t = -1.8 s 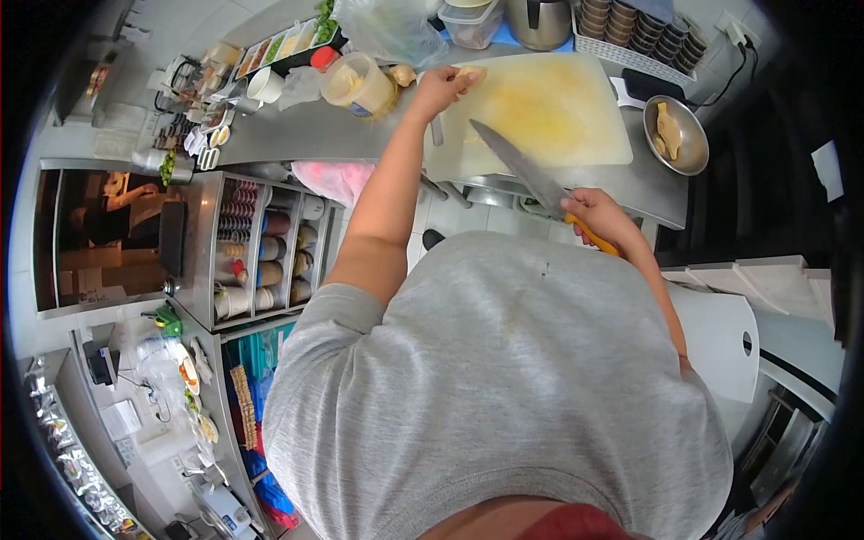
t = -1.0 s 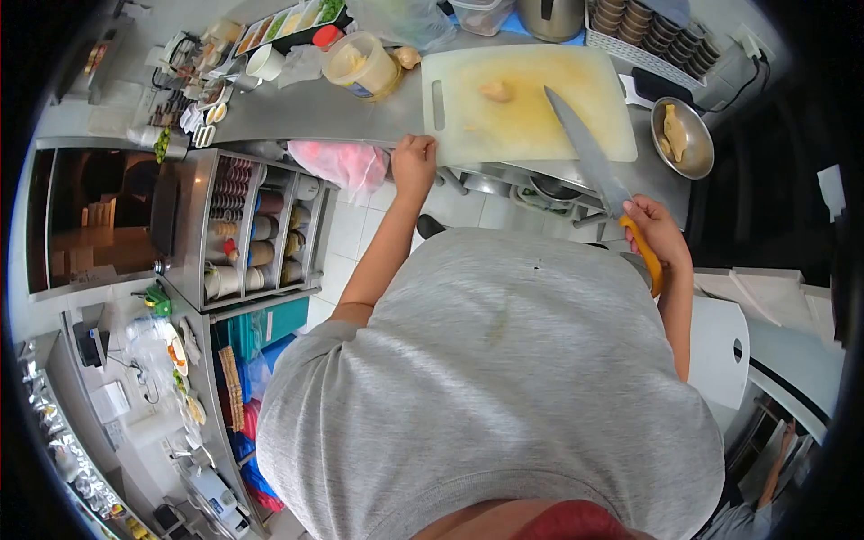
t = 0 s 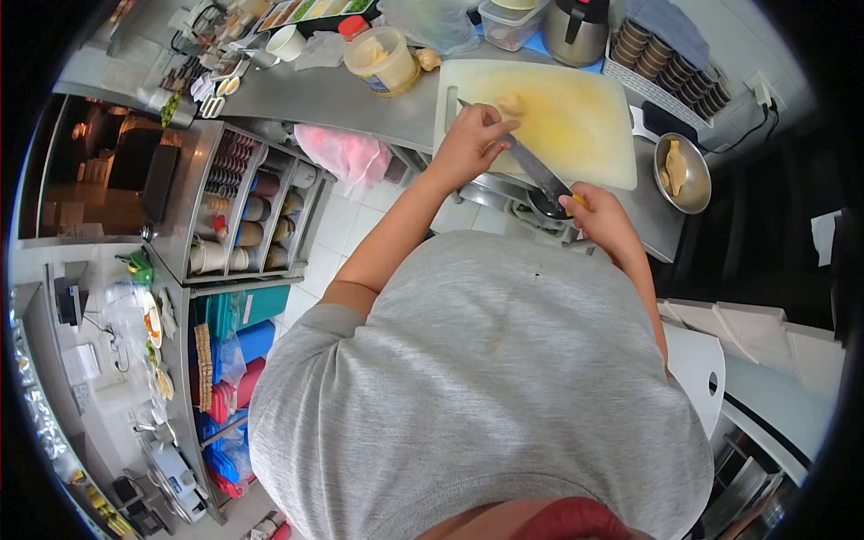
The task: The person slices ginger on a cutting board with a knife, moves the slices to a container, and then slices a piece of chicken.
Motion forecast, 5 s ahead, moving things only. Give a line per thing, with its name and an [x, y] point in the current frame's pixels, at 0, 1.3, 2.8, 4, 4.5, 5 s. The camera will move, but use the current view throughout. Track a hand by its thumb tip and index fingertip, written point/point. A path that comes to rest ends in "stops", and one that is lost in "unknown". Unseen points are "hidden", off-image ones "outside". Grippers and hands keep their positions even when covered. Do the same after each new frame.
large knife with orange handle: [545, 178] [582, 162] [609, 180] [573, 195] [624, 208] [638, 223]
peeled chunk of ginger: [512, 104] [512, 104] [531, 110] [503, 73] [517, 111] [553, 111]
left hand: [504, 145]/[515, 131] [381, 42]/[371, 39] [531, 117]/[532, 103] [501, 72]/[492, 65] [523, 117]/[510, 105] [553, 136]/[552, 123]
right hand: [561, 200]/[576, 212] [592, 182]/[602, 193] [611, 205]/[617, 206] [587, 219]/[594, 221] [632, 235]/[638, 250] [642, 249]/[642, 265]

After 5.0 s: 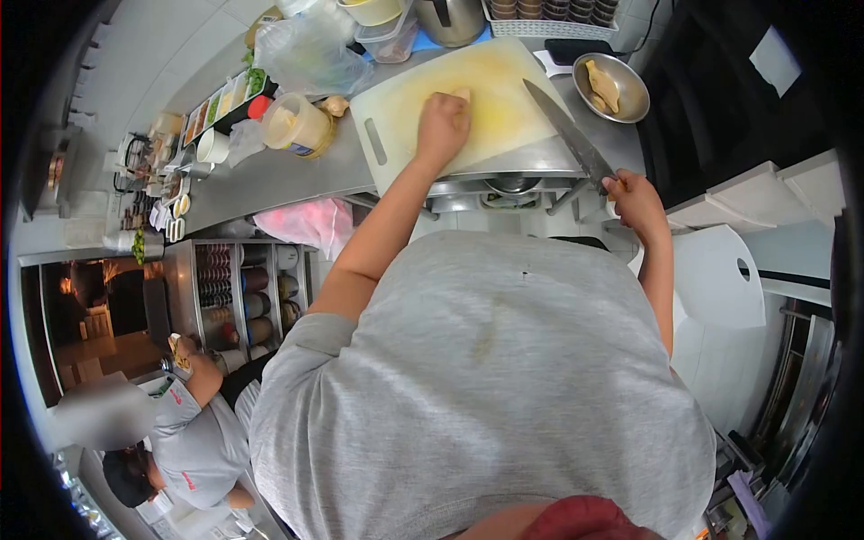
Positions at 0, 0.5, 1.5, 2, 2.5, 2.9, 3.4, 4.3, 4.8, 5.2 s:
large knife with orange handle: [589, 157] [590, 163] [593, 164] [594, 165] [588, 163] [562, 154] [551, 146] stops
peeled chunk of ginger: [462, 96] [460, 100] [460, 100] [460, 100] [460, 100] [460, 100] [460, 100] [462, 95] [467, 110] [465, 113]
left hand: [472, 119]/[465, 107] [490, 173]/[499, 163] [521, 176]/[519, 171] [539, 166]/[537, 161] [488, 142]/[486, 141] [406, 151]/[408, 145] [427, 146]/[415, 146] [466, 107]/[451, 91] [467, 121]/[453, 124] [419, 138]/[414, 142]
right hand: [605, 179]/[614, 194] [607, 186]/[614, 201] [610, 187]/[617, 204] [612, 190]/[620, 208] [606, 186]/[613, 202] [584, 176]/[593, 190] [573, 166]/[583, 182] [562, 173]/[569, 171] stops

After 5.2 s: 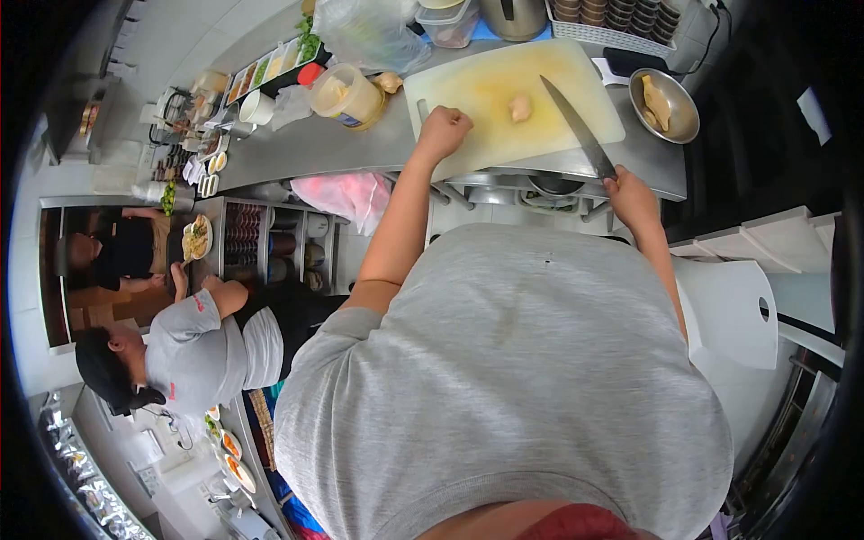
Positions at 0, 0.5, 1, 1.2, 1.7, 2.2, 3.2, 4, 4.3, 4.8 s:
large knife with orange handle: [595, 154] [594, 151] [591, 148] [592, 148] [591, 149] [590, 146] [585, 140] [565, 115] stops
peeled chunk of ginger: [520, 108] [520, 108] [519, 103] [513, 84] [484, 79] [494, 79] [517, 121] [508, 122] [507, 124] [515, 127]
left hand: [472, 125]/[466, 128] [451, 129]/[442, 125] [531, 119]/[518, 87] [521, 102]/[511, 73] [472, 86]/[478, 57] [485, 86]/[487, 60] [503, 117]/[500, 105] [514, 136]/[499, 128] [515, 129]/[499, 106] [516, 130]/[513, 110]
right hand: [609, 180]/[615, 179] [607, 177]/[614, 176] [606, 177]/[613, 175] [607, 177]/[613, 175] [604, 176]/[612, 174] [605, 175]/[611, 173] [601, 162]/[604, 160] outside/[718, 491] outside/[702, 503] [744, 133]/[707, 140]

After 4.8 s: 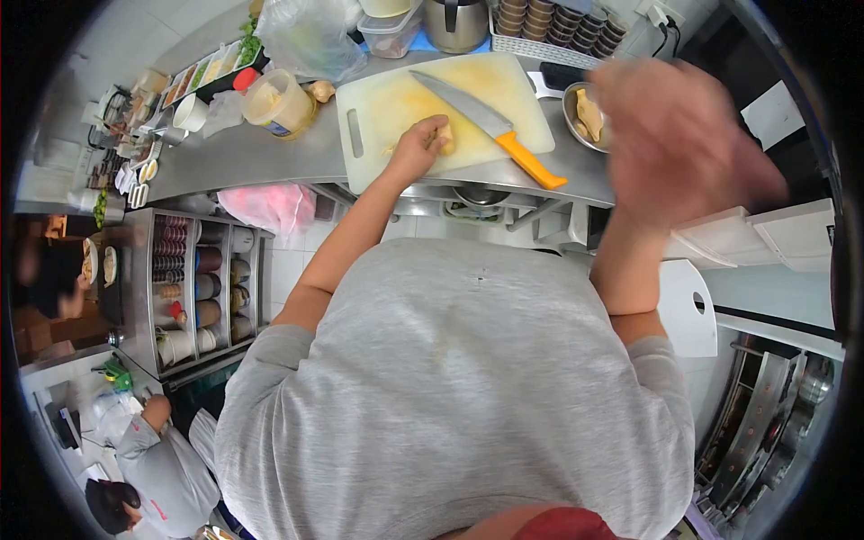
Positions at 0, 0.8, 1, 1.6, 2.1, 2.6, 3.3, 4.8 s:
large knife with orange handle: [497, 127] [473, 158] [473, 159] [470, 155] stops
left hand: [445, 141]/[444, 121] [447, 141]/[444, 126] [448, 142]/[445, 127] [449, 126]/[432, 129] [460, 146]/[444, 135] [448, 151]/[438, 141] [449, 141]/[444, 140] [449, 146]/[449, 140]
right hand: [686, 141]/[647, 148] [473, 172]/[481, 169] [477, 181]/[481, 178] [482, 177]/[482, 176] [481, 175]/[480, 172] [481, 173]/[480, 171] [479, 174]/[479, 172] [484, 171]/[488, 172]

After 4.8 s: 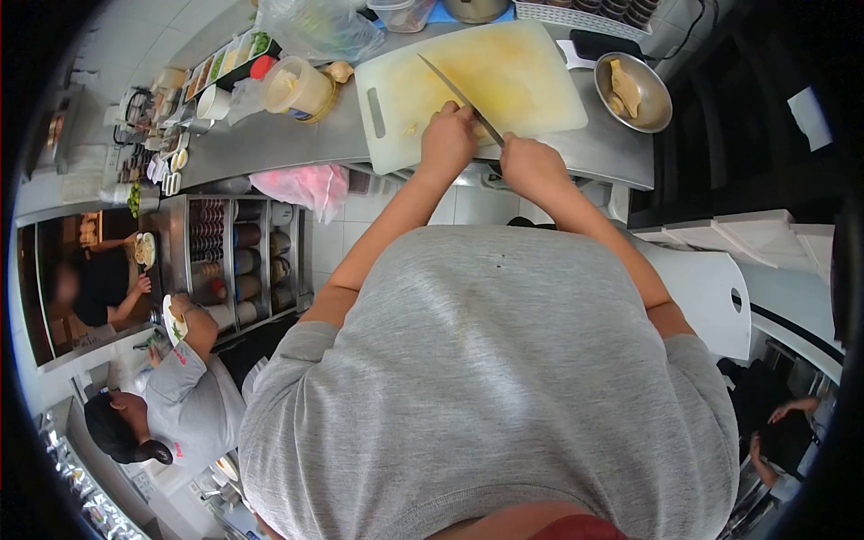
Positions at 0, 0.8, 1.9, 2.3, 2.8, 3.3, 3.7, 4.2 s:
left hand: [471, 125]/[471, 119] [470, 124]/[469, 122] [461, 115]/[474, 103] [464, 110]/[483, 97] [472, 123]/[467, 118] stops
right hand: [508, 152]/[512, 152] [495, 141]/[494, 140] [510, 136]/[510, 127] [510, 136]/[511, 128] [505, 149]/[513, 145] [504, 153]/[511, 151] [503, 154]/[510, 152] [494, 145]/[498, 141]

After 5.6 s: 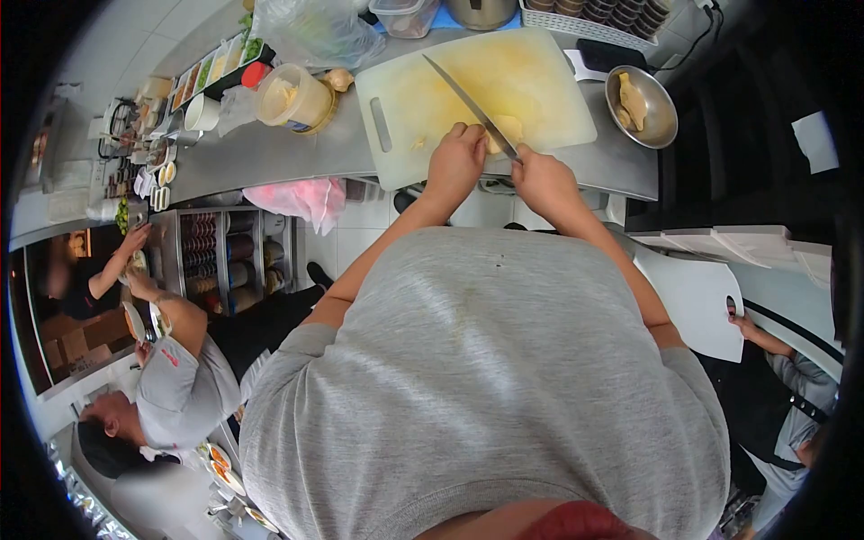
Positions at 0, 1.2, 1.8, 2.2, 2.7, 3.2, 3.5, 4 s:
right hand: [516, 165]/[523, 163] [518, 169]/[524, 165] [514, 166]/[517, 162] [513, 164]/[514, 159] [511, 161]/[510, 159] [509, 157]/[515, 145] [511, 157]/[520, 125] [509, 158]/[520, 129]

